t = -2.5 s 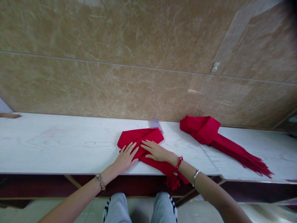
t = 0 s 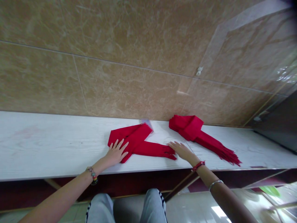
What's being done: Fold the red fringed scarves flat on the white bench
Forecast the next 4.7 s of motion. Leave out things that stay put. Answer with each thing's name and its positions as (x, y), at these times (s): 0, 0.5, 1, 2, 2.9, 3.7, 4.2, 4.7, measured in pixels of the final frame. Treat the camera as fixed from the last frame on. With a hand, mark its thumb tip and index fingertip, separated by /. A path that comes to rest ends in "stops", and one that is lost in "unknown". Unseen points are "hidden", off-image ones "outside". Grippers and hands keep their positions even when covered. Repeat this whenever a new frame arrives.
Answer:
left hand: (127, 152)/(128, 143) (136, 152)/(136, 153) (136, 151)/(136, 152) (137, 153)/(137, 154) stops
right hand: (177, 148)/(167, 144) (148, 155)/(142, 154) (152, 155)/(148, 154) (154, 159)/(152, 158) (157, 160)/(155, 160) (158, 158)/(155, 157) stops

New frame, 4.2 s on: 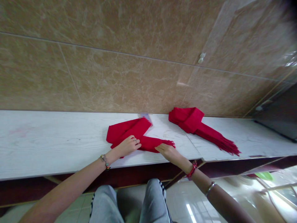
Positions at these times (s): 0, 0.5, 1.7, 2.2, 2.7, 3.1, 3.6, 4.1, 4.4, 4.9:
left hand: (137, 146)/(139, 147) (138, 147)/(139, 148) (137, 150)/(141, 149) (140, 154)/(145, 145) (151, 149)/(154, 142) (154, 148)/(157, 140) stops
right hand: (159, 150)/(155, 151) (159, 151)/(155, 150) (151, 148)/(147, 142) (153, 152)/(156, 140) (172, 148)/(166, 148) (167, 149)/(163, 150) (181, 147)/(177, 148) (173, 150)/(167, 150) (177, 149)/(169, 147) (171, 150)/(169, 153)

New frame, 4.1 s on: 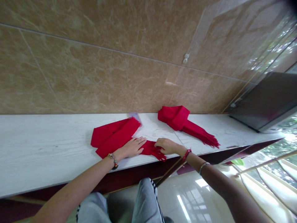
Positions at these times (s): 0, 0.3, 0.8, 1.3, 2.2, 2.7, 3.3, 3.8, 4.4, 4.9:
left hand: (143, 149)/(147, 141) (143, 149)/(147, 141) (143, 149)/(147, 141) (143, 149)/(147, 141) (143, 149)/(147, 141) (143, 149)/(147, 141) (143, 149)/(147, 141) (143, 149)/(147, 141) (143, 149)/(147, 141) (145, 153)/(143, 149)
right hand: (162, 149)/(156, 150) (166, 148)/(159, 147) (160, 150)/(158, 152) (157, 145)/(153, 147) (162, 152)/(160, 155) (163, 141)/(160, 139) (163, 146)/(160, 146) (169, 145)/(170, 148) (170, 147)/(168, 151) (152, 149)/(151, 151)

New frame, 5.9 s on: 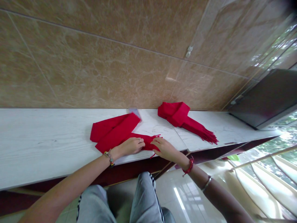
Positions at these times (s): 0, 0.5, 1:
left hand: (142, 148)/(142, 148) (141, 150)/(142, 150) (146, 142)/(146, 142)

